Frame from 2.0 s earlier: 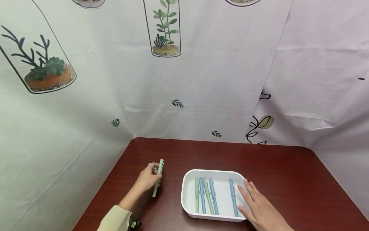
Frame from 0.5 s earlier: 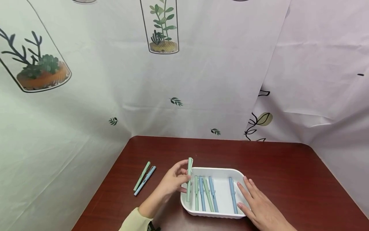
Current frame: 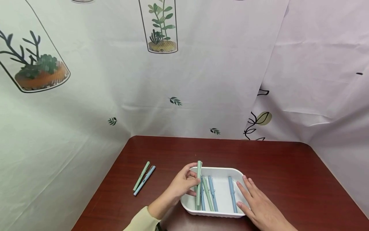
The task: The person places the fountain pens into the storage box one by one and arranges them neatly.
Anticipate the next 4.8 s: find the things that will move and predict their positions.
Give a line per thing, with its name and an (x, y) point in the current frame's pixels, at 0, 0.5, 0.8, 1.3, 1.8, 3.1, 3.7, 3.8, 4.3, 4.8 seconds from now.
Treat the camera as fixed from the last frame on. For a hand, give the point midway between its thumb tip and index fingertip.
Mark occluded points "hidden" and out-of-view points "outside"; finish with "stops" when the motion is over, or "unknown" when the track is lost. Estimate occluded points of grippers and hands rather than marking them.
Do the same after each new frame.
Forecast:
light green fountain pen: (199, 183) (205, 183) (211, 186) (218, 191) (222, 190) (228, 194) stops
left hand: (197, 174) (204, 175) (211, 178) (218, 183) (222, 185) (224, 189) (222, 189) (224, 190) (214, 175) (179, 167)

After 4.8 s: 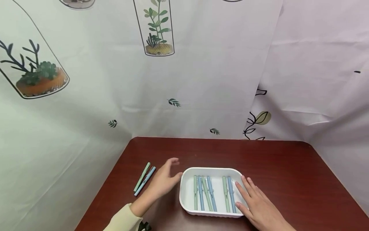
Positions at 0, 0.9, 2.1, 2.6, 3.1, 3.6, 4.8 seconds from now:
light blue fountain pen: (145, 181) (145, 181) (146, 180) (148, 181) (152, 179) (161, 178) (183, 181)
left hand: (178, 168) (151, 173) (146, 178) (146, 178) (149, 176) (159, 173) (182, 174)

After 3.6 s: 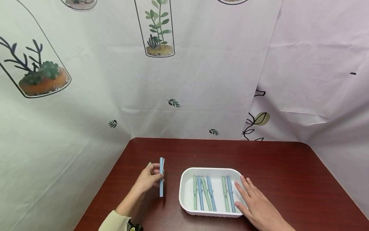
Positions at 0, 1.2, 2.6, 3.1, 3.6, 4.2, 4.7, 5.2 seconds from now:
light blue fountain pen: (161, 177) (183, 180) (202, 184) (208, 187) (212, 189) (217, 191) (220, 193) (221, 194)
left hand: (159, 173) (182, 173) (201, 178) (207, 180) (211, 181) (216, 187) (219, 190) (219, 191)

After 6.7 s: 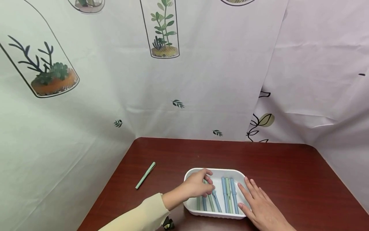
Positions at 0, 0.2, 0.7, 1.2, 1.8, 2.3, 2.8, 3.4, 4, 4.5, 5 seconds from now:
left hand: (212, 184) (206, 182) (190, 176) (180, 171) (169, 167) (161, 165) (154, 164) (149, 163) (147, 165) (145, 166) (145, 168)

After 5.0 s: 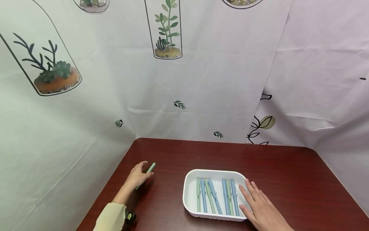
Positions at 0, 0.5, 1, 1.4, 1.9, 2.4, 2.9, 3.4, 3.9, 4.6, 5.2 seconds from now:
light green fountain pen: (146, 176) (146, 175) (146, 175) (146, 176) (147, 177) (151, 175) (155, 175) (160, 175) (164, 175) (172, 176) (177, 178)
left hand: (145, 169) (146, 170) (145, 172) (145, 173) (145, 174) (148, 172) (152, 171) (158, 171) (163, 171) (171, 171) (176, 173)

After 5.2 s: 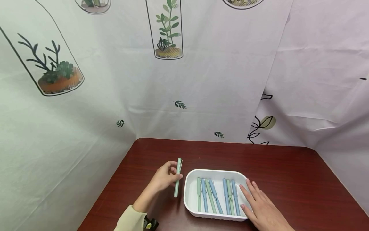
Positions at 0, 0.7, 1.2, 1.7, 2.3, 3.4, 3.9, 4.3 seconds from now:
light green fountain pen: (178, 177) (187, 180) (193, 183) (201, 185) (210, 189) (219, 193) (220, 195) (222, 196)
left hand: (177, 173) (187, 176) (194, 178) (200, 180) (210, 184) (219, 189) (220, 191) (221, 192)

